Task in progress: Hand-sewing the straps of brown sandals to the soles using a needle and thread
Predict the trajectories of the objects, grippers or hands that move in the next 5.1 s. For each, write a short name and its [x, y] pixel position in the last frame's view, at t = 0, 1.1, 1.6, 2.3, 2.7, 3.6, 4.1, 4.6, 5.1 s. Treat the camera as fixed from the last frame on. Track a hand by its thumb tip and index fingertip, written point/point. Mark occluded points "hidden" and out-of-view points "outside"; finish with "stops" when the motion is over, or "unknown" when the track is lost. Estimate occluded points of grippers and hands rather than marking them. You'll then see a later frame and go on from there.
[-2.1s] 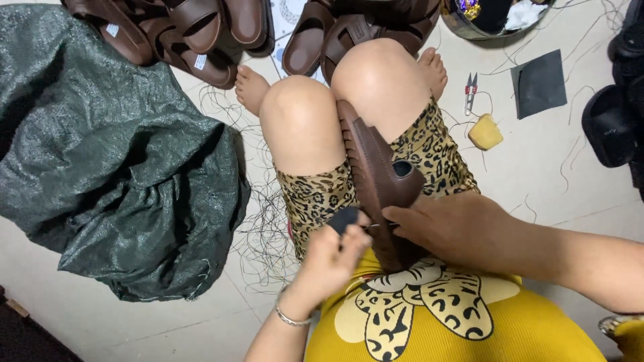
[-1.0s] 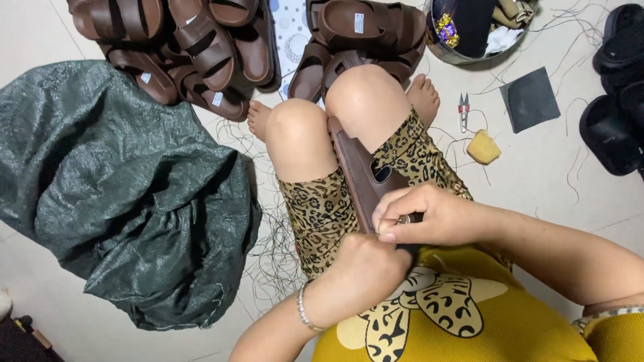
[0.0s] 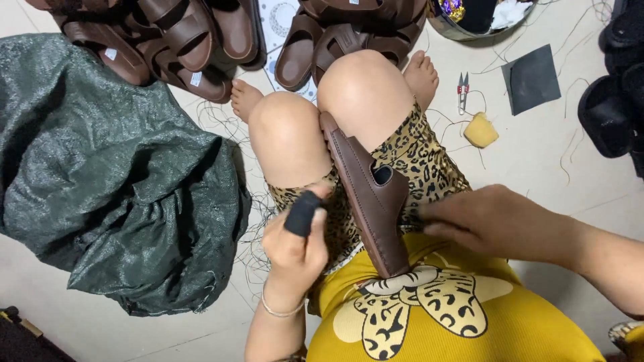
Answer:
sewing awl with hooked needle: [427, 213] [400, 214] [414, 214] [382, 226] [454, 180] [381, 221] [447, 187] [405, 210] [375, 218]
left hand: [319, 209]/[324, 195] [376, 253]/[343, 185] [378, 253]/[347, 184] [334, 256]/[337, 243] [326, 233]/[322, 217] [359, 240]/[342, 214] [336, 224]/[330, 208] [372, 244]/[338, 194] [356, 244]/[336, 219]
right hand: [434, 236]/[422, 212] [426, 239]/[386, 219] [433, 236]/[385, 216] [396, 233]/[382, 210] [498, 198]/[451, 174] [392, 225]/[383, 209] [495, 204]/[458, 176] [432, 235]/[388, 212] [383, 221]/[388, 208]

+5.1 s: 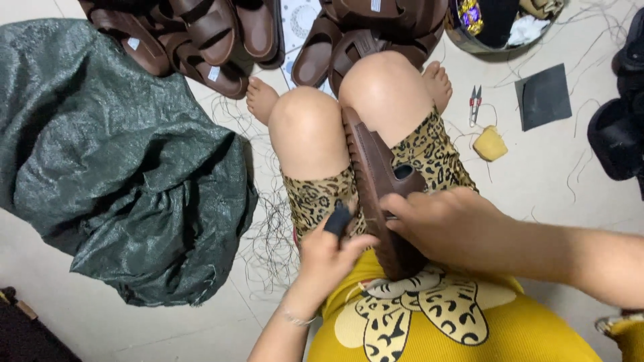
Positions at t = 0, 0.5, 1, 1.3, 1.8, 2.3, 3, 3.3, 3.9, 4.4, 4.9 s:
sewing awl with hooked needle: [388, 219] [393, 217] [546, 131] [420, 213] [424, 217] [439, 214] [463, 209] [455, 231] [496, 218] [470, 205] hidden
left hand: [366, 244]/[347, 218] [354, 257]/[350, 251] [335, 222]/[322, 199] [348, 225]/[333, 198] [378, 240]/[367, 204] [371, 238]/[348, 202] [333, 223]/[323, 195] [318, 220]/[309, 194] [321, 219]/[314, 197] [328, 219]/[324, 198] [337, 219]/[336, 199]
right hand: [396, 223]/[402, 210] [412, 213]/[409, 207] [551, 162]/[534, 135] [449, 231]/[408, 208] [438, 240]/[400, 207] [392, 223]/[391, 210] [442, 229]/[431, 224] [458, 256]/[460, 256] [459, 236]/[463, 233] [440, 211]/[426, 193] [428, 207]/[422, 204]

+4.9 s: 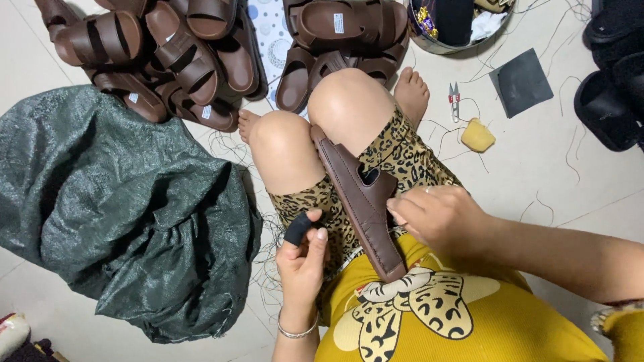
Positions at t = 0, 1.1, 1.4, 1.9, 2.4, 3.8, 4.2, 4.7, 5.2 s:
sewing awl with hooked needle: hidden [407, 215] [415, 180] [399, 214] [406, 212] [428, 191] [408, 198] [591, 14] [527, 65]
left hand: [322, 234]/[318, 216] [359, 243]/[335, 246] [367, 277]/[345, 294] [330, 247]/[304, 207] [374, 251]/[333, 186] [344, 236]/[330, 236] [375, 253]/[366, 258] [344, 257]/[337, 270] [256, 200]/[252, 186]
right hand: [403, 211]/[397, 209] [405, 248]/[393, 240] [395, 192]/[415, 215] [436, 233]/[382, 210] [423, 236]/[379, 209] [401, 222]/[402, 207] [387, 220]/[375, 231] [558, 30]/[559, 16] [429, 241]/[426, 241]

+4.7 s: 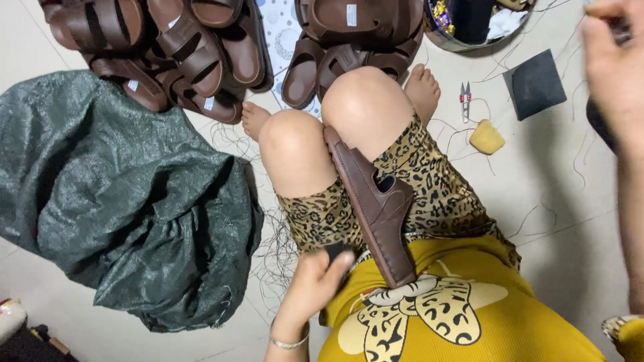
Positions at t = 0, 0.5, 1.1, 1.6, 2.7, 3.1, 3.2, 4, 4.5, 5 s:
brown sandal: [376, 207] [376, 207] [376, 207] [372, 204] [374, 202] [370, 193] [375, 198] [373, 204] stops
sewing awl with hooked needle: [616, 22] [548, 72] [471, 128] [402, 214] [416, 209] [450, 183] [460, 175] [386, 239] [548, 102] [432, 214]
left hand: [349, 260]/[341, 273] [264, 204]/[260, 189] [204, 204]/[195, 200] [379, 255]/[340, 183] [348, 229]/[348, 214] [389, 220]/[380, 222] [387, 221]/[382, 218] [344, 280]/[348, 288] [241, 229]/[232, 223] [347, 237]/[330, 219]
right hand: [580, 36]/[583, 22] [439, 249]/[435, 248] [468, 154]/[448, 129] [431, 235]/[385, 214] [454, 212]/[412, 186] [423, 201]/[420, 206] [427, 188]/[431, 194] [373, 241]/[362, 237] [522, 101]/[516, 85] [431, 244]/[426, 241]

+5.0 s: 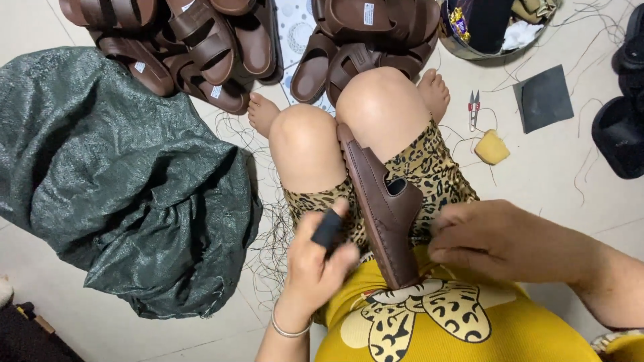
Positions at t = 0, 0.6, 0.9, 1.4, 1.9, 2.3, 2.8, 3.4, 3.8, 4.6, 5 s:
sewing awl with hooked needle: [443, 227] [423, 204] [414, 194] [410, 216] [425, 214] [384, 216] [476, 173] [408, 208] [418, 211] [442, 217] [505, 171]
left hand: [356, 244]/[339, 225] [355, 314]/[340, 313] [275, 244]/[248, 217] [378, 257]/[351, 188] [387, 243]/[357, 187] [362, 235]/[339, 213] [343, 225]/[339, 209] [369, 236]/[357, 209] [369, 234]/[352, 204] [335, 232]/[315, 201] [335, 236]/[328, 214]
right hand: [441, 258]/[435, 255] [439, 170]/[441, 189] [444, 209]/[413, 181] [437, 237]/[393, 217] [440, 241]/[398, 206] [388, 220]/[367, 196] [515, 162]/[475, 146] [427, 222]/[394, 207] [383, 214]/[380, 201] [415, 241]/[430, 251] [435, 200]/[429, 192]

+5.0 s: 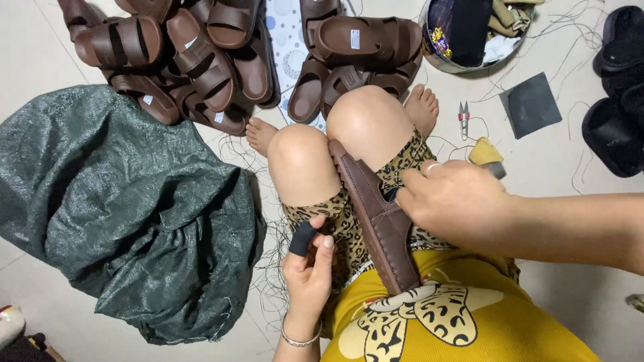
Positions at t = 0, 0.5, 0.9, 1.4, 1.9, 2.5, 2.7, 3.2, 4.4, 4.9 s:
brown sandal: [380, 218] [380, 218] [380, 218] [380, 218] [380, 218] [362, 200] [361, 195] [381, 203] [374, 183] [377, 191]
sewing awl with hooked needle: [489, 171] [456, 173] [432, 175] [475, 152] [527, 125] [401, 200] [403, 203] [504, 162] hidden [389, 192]
left hand: [330, 242]/[323, 220] [271, 237]/[271, 221] [360, 256]/[342, 265] [377, 257]/[357, 275] [310, 263]/[313, 237] [390, 257]/[346, 195] [387, 259]/[346, 198] [289, 241]/[285, 228] [382, 224]/[343, 159] [316, 215]/[306, 207]
right hand: [425, 202]/[419, 195] [518, 94]/[520, 94] [436, 183]/[420, 154] [416, 219]/[404, 231] [484, 129]/[478, 104] [394, 203]/[378, 167] [392, 206]/[378, 175] [469, 174]/[469, 121] [384, 198]/[387, 195] [392, 200]/[384, 179]

